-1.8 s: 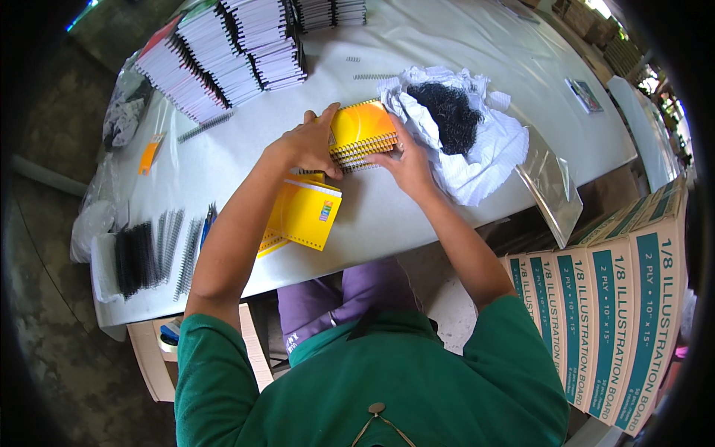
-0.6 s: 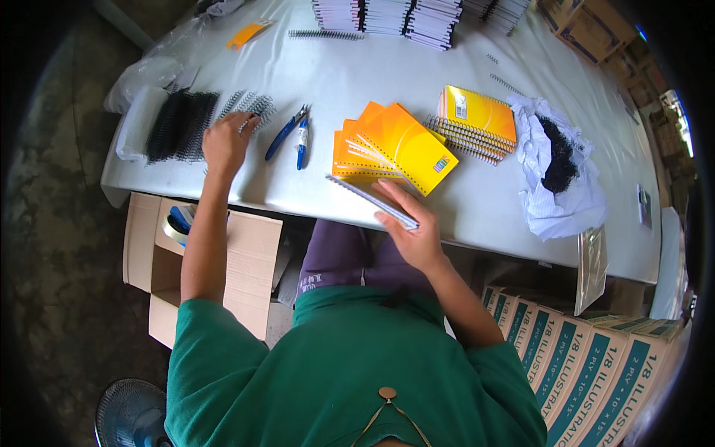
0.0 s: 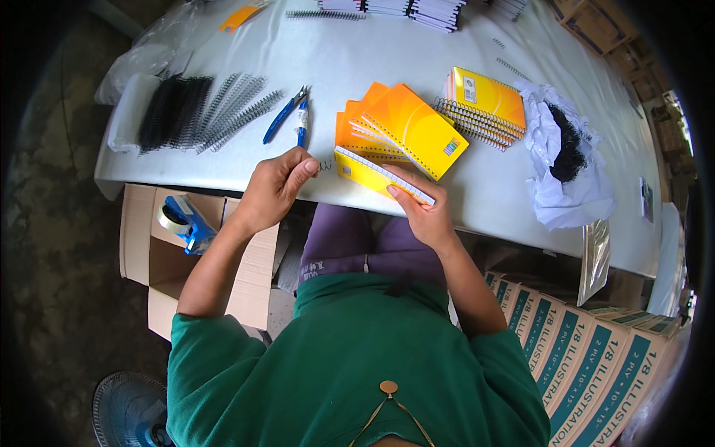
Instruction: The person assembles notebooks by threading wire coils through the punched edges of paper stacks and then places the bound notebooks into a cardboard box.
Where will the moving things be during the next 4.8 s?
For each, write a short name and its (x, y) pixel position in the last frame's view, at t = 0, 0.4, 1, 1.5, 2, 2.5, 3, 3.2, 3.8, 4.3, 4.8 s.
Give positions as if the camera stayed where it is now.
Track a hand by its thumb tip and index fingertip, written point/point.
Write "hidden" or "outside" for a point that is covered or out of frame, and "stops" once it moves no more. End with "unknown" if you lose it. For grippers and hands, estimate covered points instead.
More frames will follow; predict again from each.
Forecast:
yellow-orange notebook: (381, 179) (378, 181) (375, 188) (364, 201) (362, 201) (359, 192) (354, 168) (355, 165) (360, 164) (518, 44) (492, 95)
yellow-orange notebook: (417, 131) (417, 131) (417, 131) (417, 131) (417, 131) (417, 131) (417, 131) (417, 131) (417, 131) (417, 131) (421, 151)
black wire coil: (311, 168) (302, 165) (301, 147) (291, 161) (323, 179) (336, 168) (344, 169) (346, 169) (340, 178) (513, 26) (497, 77)
left hand: (315, 162)/(313, 171) (317, 147)/(309, 182) (350, 184)/(334, 119) (340, 237)/(317, 172) (359, 260)/(367, 217) (383, 243)/(389, 192) (374, 195)/(392, 183) (378, 199)/(396, 185) (380, 200)/(389, 186) (497, 82)/(495, 56) (389, 172)/(415, 140)
right hand: (391, 190)/(386, 169) (389, 192)/(382, 172) (386, 196)/(376, 174) (374, 206)/(361, 184) (367, 206)/(367, 166) (365, 195)/(377, 148) (365, 189)/(379, 144) (360, 190)/(375, 148) (362, 189)/(374, 150) (547, 119)/(546, 108) (481, 192)/(482, 176)

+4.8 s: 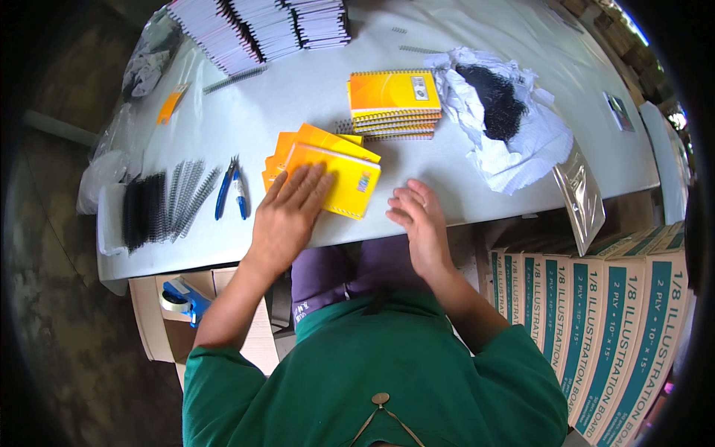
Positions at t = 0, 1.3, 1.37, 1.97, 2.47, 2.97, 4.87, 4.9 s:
yellow-orange notebook: (333, 180) (313, 211) (314, 211) (316, 212) (315, 217) (314, 237) (295, 219) (295, 219)
black wire coil: hidden (200, 200) (217, 209) (253, 218) (250, 212) (244, 226) (275, 226) (276, 228)
left hand: (319, 208)/(326, 172) (204, 191)/(205, 183) (225, 206)/(234, 196) (256, 210)/(262, 230) (268, 221)/(265, 211) (278, 237)/(204, 193) (321, 237)/(322, 226) (320, 238)/(321, 226)
right hand: (411, 192)/(416, 172) (330, 218)/(320, 201) (331, 218)/(320, 200) (332, 217)/(319, 202) (332, 221)/(318, 207) (328, 241)/(306, 227) (311, 233)/(303, 214) (310, 235)/(301, 216)

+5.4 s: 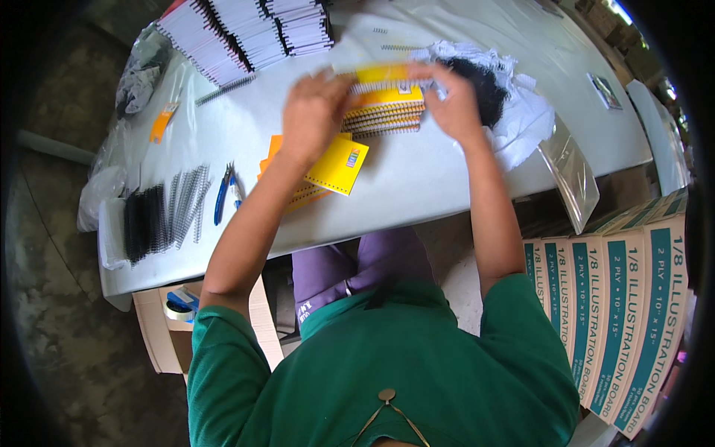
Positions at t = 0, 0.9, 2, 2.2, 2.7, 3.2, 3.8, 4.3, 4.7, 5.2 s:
yellow-orange notebook: (331, 163) (317, 221) (321, 210) (322, 213) (316, 236) (316, 233) (304, 224) (290, 214) (287, 212) (354, 34)
black wire coil: (374, 87) (377, 106) stops
black wire coil: hidden (198, 200) (251, 230) (248, 217) (246, 224) (264, 224) (269, 218) (271, 225) (272, 230) (339, 23)
left hand: (350, 98)/(350, 77) (205, 193)/(194, 189) (259, 208)/(263, 216) (271, 226)/(264, 210) (297, 243)/(236, 206) (330, 279)/(298, 231) (334, 252)/(312, 210) (317, 235)/(314, 214) (316, 233)/(315, 218) (356, 76)/(354, 58)
right hand: (426, 93)/(410, 76) (328, 224)/(313, 209) (335, 214)/(324, 203) (330, 216)/(320, 202) (327, 238)/(306, 225) (321, 233)/(297, 217) (311, 233)/(299, 198) (305, 233)/(300, 195) (305, 229)/(299, 197) (440, 80)/(442, 73)

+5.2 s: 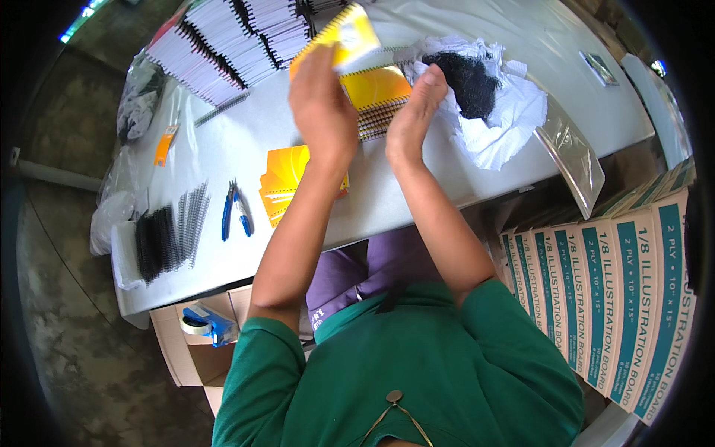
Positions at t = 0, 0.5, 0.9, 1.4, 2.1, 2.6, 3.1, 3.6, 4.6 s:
yellow-orange notebook: (338, 41) (369, 89) stops
yellow-orange notebook: (295, 170) (317, 199) (318, 225) (323, 214) (323, 212) (323, 218) (323, 232) (318, 246) (292, 226)
black wire coil: (323, 32) (364, 70) stops
black wire coil: hidden hidden (187, 212) (230, 212) (268, 227) (261, 222) (274, 220) (272, 235) (277, 236)
left hand: (345, 83)/(341, 65) (320, 220)/(319, 197) (202, 201)/(187, 199) (231, 204)/(237, 204) (264, 215)/(275, 237) (275, 217)/(269, 214) (329, 273)/(292, 229) (334, 280)/(296, 227) (319, 237)/(316, 224)
right hand: (428, 78)/(432, 70) (370, 233)/(391, 177) (338, 227)/(324, 209) (341, 215)/(328, 204) (339, 216)/(326, 203) (339, 220)/(324, 208) (334, 233)/(316, 221) (328, 249)/(301, 237) (305, 238)/(304, 199)

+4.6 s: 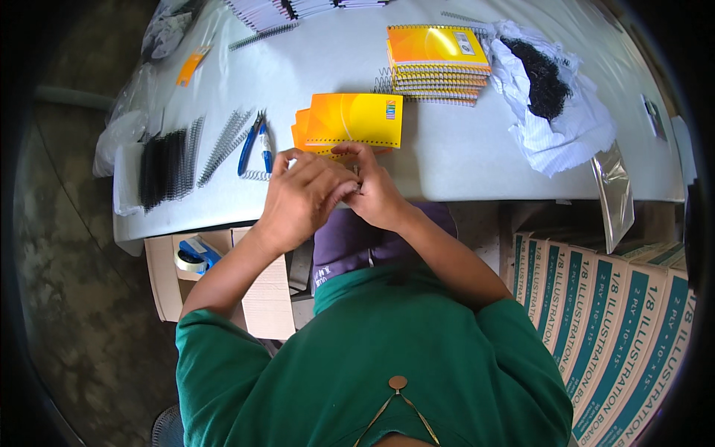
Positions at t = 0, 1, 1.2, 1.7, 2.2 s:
yellow-orange notebook: (321, 173) (441, 24) (439, 42) stops
yellow-orange notebook: (355, 121) (355, 121) (355, 121) (371, 174) (375, 159)
black wire coil: (301, 181) (432, 39) (432, 60) stops
left hand: (350, 192)/(350, 177) (408, 49)/(411, 27) (395, 90)/(390, 43) (286, 151)/(294, 146) (215, 132)/(209, 124)
right hand: (331, 189)/(340, 146) (488, 56)/(477, 34) (487, 92)/(492, 47) (371, 201)/(373, 168) (377, 170)/(365, 150)

